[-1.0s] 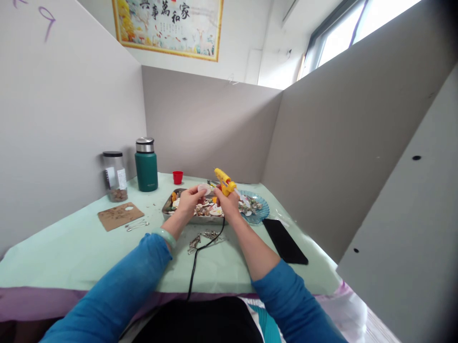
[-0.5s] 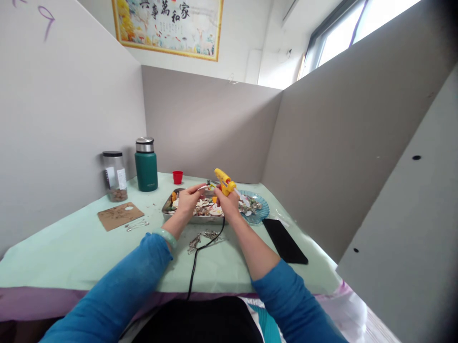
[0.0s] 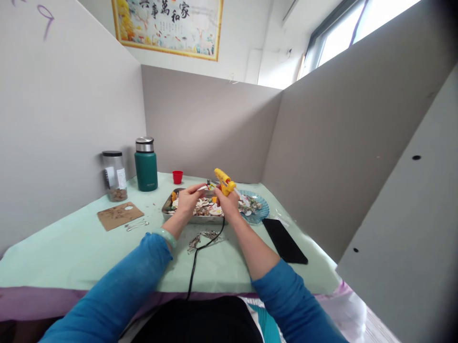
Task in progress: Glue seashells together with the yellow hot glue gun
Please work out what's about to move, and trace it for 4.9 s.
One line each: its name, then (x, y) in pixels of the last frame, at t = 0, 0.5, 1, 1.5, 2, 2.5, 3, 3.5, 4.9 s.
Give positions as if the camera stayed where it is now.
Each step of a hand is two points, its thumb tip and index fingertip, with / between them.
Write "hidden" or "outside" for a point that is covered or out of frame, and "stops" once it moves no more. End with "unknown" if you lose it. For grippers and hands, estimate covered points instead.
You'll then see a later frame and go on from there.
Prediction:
yellow hot glue gun: (225, 182) (240, 174) (264, 170) (261, 174) (221, 180) (221, 186) stops
flat white seashell: (202, 188) (204, 189) (233, 187) hidden hidden hidden hidden hidden hidden
left hand: (207, 189)/(205, 184) (206, 188)/(202, 189) (231, 193)/(230, 192) (230, 191)/(231, 190) (194, 195)/(195, 193) (178, 198)/(182, 197) (175, 205)/(181, 202) (185, 193)/(185, 193) (181, 189)/(183, 189)
right hand: (217, 188)/(216, 188) (230, 181)/(230, 180) (252, 176)/(253, 174) (249, 179)/(250, 177) (215, 189)/(216, 188) (216, 195)/(217, 194) stops

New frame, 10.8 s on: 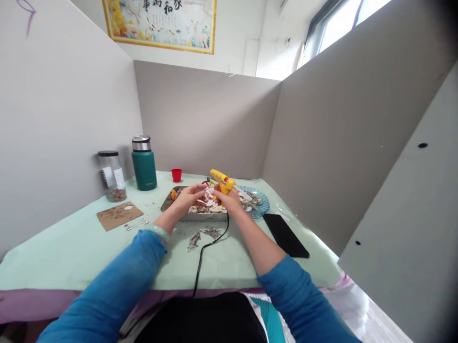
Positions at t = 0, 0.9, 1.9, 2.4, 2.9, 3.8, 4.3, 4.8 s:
yellow hot glue gun: (223, 181) (228, 180) stops
left hand: (209, 193)/(208, 189) (187, 207)/(191, 202) (199, 201)/(202, 199) unknown
right hand: (213, 191)/(215, 188) (219, 189)/(220, 186) stops

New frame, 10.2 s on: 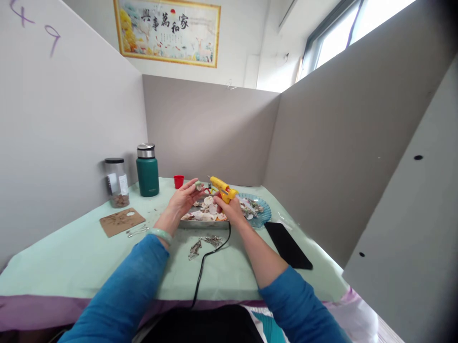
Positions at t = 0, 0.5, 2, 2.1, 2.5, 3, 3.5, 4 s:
small greenish seashell: (199, 185) (197, 182) (197, 183) (197, 183) (198, 183) (196, 186) (206, 212) hidden
left hand: (197, 186)/(198, 180) (195, 184)/(195, 177) (195, 185)/(193, 181) (195, 185)/(193, 182) (195, 185)/(194, 180) (200, 190)/(199, 185) (206, 217)/(212, 213) (206, 217)/(210, 213)
right hand: (215, 197)/(216, 196) (210, 202)/(210, 201) stops

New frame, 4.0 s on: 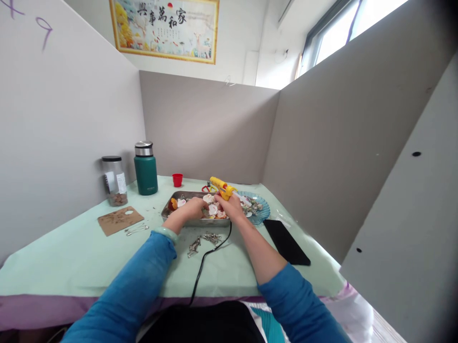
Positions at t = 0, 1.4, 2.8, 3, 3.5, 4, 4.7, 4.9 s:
yellow hot glue gun: (222, 188) (232, 183) (231, 185) (231, 185) (229, 185) stops
small pale seashell: hidden hidden hidden hidden (199, 195) (212, 199) (207, 192) (210, 198)
left hand: (205, 215)/(209, 211) (211, 195)/(212, 188) (200, 195)/(200, 196) (191, 199)/(191, 197) (201, 199)/(199, 200) (212, 201)/(209, 206) (210, 191)/(209, 198) (210, 195)/(207, 199)
right hand: (216, 196)/(216, 197) (220, 192)/(223, 190) (219, 193)/(223, 191) (219, 193)/(222, 191) (218, 194)/(221, 192) stops

